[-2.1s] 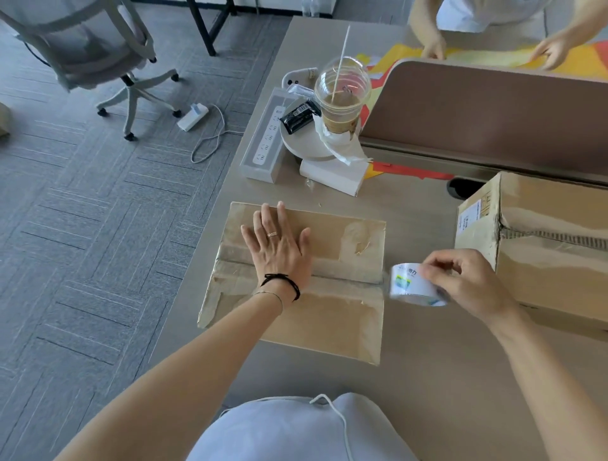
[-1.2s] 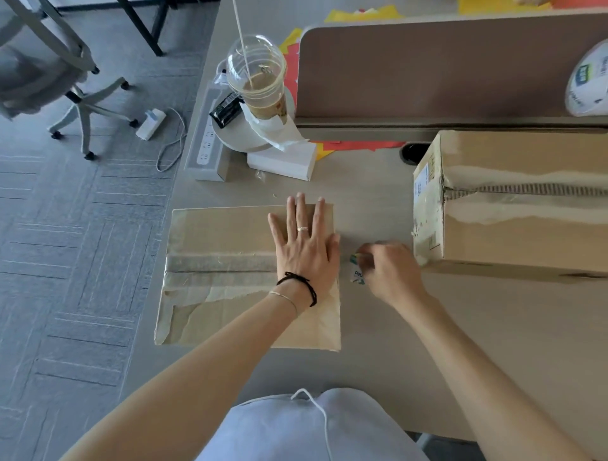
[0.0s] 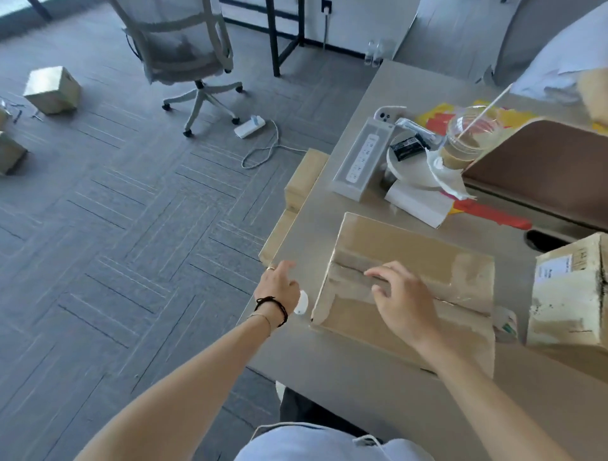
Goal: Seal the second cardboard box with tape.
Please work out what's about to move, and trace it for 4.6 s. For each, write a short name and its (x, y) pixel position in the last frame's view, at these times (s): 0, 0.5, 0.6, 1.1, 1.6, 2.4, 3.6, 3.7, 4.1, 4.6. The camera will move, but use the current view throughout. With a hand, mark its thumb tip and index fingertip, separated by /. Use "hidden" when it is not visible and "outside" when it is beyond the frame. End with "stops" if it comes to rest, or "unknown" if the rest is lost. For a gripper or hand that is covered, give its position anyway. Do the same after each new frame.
small roll of clear packing tape: (505, 324) (505, 324) (505, 324) (505, 324) (505, 324) (496, 321) hidden hidden hidden (493, 317)
small white oval cutter: (301, 302) (299, 278) (300, 265) (476, 265) (574, 308) (567, 342) (520, 318) (516, 316) (512, 314) (510, 336)
left hand: (289, 282)/(293, 266) (302, 279)/(302, 275) (297, 258)/(299, 254) (470, 254)/(466, 250) (568, 297)/(569, 283) (507, 318)/(500, 318) unknown
right hand: (380, 288)/(366, 277) (379, 290)/(362, 280) (377, 284)/(361, 275) (472, 268)/(458, 266) (560, 309)/(554, 304) (553, 337)/(555, 353) (506, 312)/(514, 328) (505, 309)/(506, 322) (504, 310)/(507, 323) (499, 334)/(525, 355)

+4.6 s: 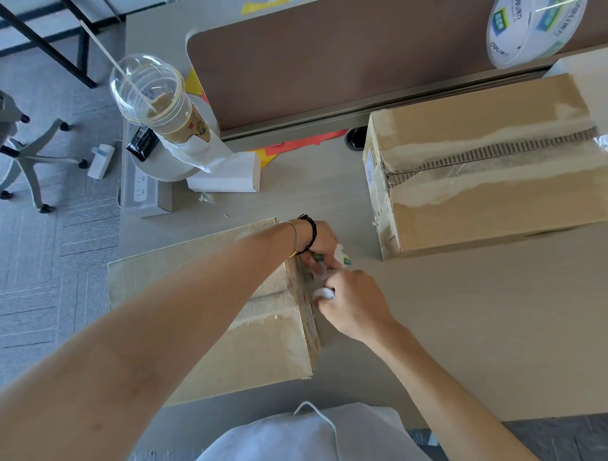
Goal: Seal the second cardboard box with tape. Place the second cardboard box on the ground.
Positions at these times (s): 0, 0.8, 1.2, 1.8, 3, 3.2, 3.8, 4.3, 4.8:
brown cardboard box with taped seam: (215, 310) (215, 310) (215, 310) (215, 310) (215, 310) (217, 313) (173, 353) outside outside
small roll of clear packing tape: (336, 259) (351, 227) (352, 228) (349, 223) (343, 221) stops
small white oval cutter: (324, 294) (348, 269) (349, 269) (352, 247) (358, 246) stops
left hand: (333, 266)/(333, 260) (349, 241)/(353, 225) (347, 251)/(349, 234) (350, 223)/(350, 226) (233, 267)/(246, 268) (114, 309)/(114, 284) (70, 377)/(87, 384) outside outside
right hand: (321, 293)/(341, 306) (339, 253)/(336, 272) (341, 262)/(341, 272) (349, 245)/(346, 258) (301, 264)/(291, 277) (287, 279)/(287, 297) (212, 329)/(224, 329) outside outside

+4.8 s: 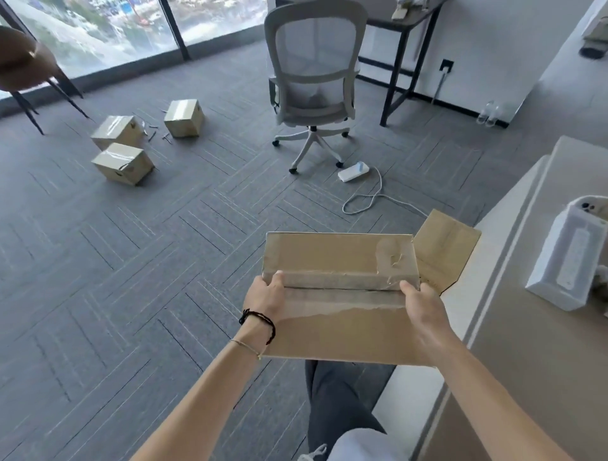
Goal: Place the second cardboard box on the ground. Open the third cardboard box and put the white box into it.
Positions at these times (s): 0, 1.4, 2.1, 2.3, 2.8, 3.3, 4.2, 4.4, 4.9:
brown cardboard box with taped seam: (342, 298) (417, 253) (406, 292) (411, 294) (419, 287) stops
left hand: (281, 269)/(282, 283) (451, 225)/(443, 227) (403, 283)/(421, 288) (408, 285)/(426, 290) (438, 264)/(444, 270) (471, 269)/(482, 285) outside outside outside
right hand: (405, 280)/(400, 291) (414, 275)/(412, 278) (402, 316)/(402, 313) (407, 317)/(407, 315) (436, 267)/(445, 277) (455, 261)/(470, 275) outside outside outside

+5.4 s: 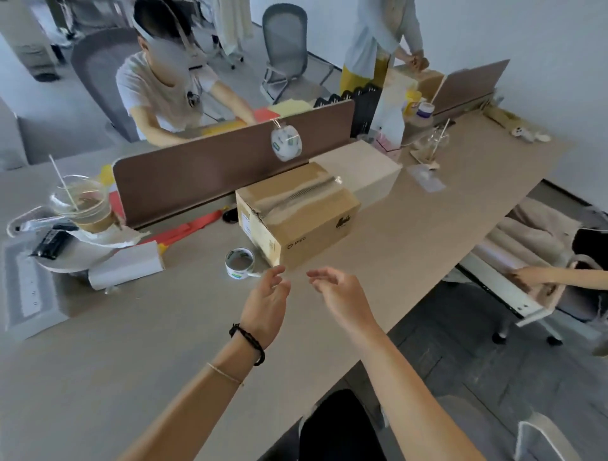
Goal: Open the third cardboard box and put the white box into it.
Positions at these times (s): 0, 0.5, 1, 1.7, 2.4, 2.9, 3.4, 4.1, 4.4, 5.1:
brown cardboard box with torn corrugated seam: (298, 212) (297, 213) (297, 219) (272, 256) (197, 325) (180, 342) (196, 322) (200, 320) (208, 332) (213, 318)
left hand: (284, 281)/(286, 268) (273, 209)/(260, 202) (277, 205)/(263, 199) (229, 258)/(218, 247) (149, 358)/(142, 346) (135, 369)/(136, 362) (184, 324)/(180, 320) (201, 313)/(197, 347) (227, 345)/(225, 362) (249, 362)/(235, 364)
right hand: (315, 281)/(305, 276) (334, 187)/(326, 183) (335, 182)/(329, 182) (310, 216)/(306, 208) (242, 278)/(234, 272) (222, 294)/(213, 290) (214, 294)/(215, 291) (229, 303)/(242, 305) (240, 359)/(233, 353) (226, 254)/(213, 239)

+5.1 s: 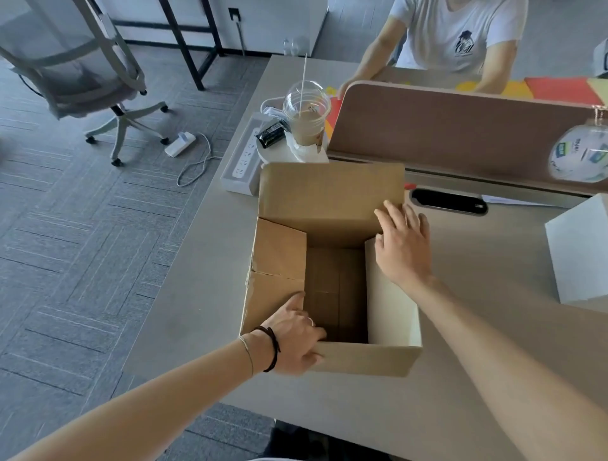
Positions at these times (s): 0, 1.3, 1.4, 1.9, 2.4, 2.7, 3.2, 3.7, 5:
brown cardboard box with torn corrugated seam: (333, 276) (332, 283) (332, 284) (333, 282) (331, 281) (305, 264) stops
white box: (581, 252) (581, 252) (581, 252) (581, 252) (581, 252) (581, 252) (581, 252) outside outside
left hand: (323, 356)/(314, 340) (247, 292)/(250, 301) (247, 292)/(250, 299) (248, 291)/(251, 292) (305, 301)/(306, 258) (439, 290)/(448, 252) outside outside (592, 284)/(539, 185)
right hand: (383, 239)/(383, 215) (430, 238)/(425, 247) (482, 253)/(475, 259) (402, 327)/(411, 284) (410, 306)/(429, 274) (489, 290)/(507, 251) outside outside outside

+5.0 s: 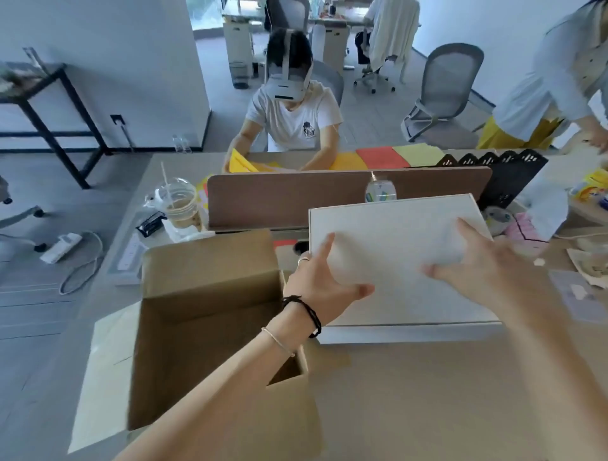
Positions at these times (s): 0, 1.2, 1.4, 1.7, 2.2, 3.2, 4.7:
brown cardboard box with torn corrugated seam: (214, 342) (214, 342) (214, 342) (214, 342) (214, 342) (241, 345) (236, 343)
white box: (404, 268) (216, 318) (218, 323) (221, 331) (220, 342) (236, 337) (236, 337)
left hand: (373, 283)/(333, 227) (151, 328)/(133, 299) (151, 332)/(136, 304) (159, 333)/(148, 311) (135, 352)/(136, 338) (192, 341)/(176, 334) (123, 286)/(142, 296)
right hand: (416, 265)/(455, 223) (241, 291)/(259, 267) (246, 292)/(263, 267) (247, 303)/(263, 283) (253, 326)/(262, 303) (331, 284)/(326, 276) (294, 336)/(290, 313)

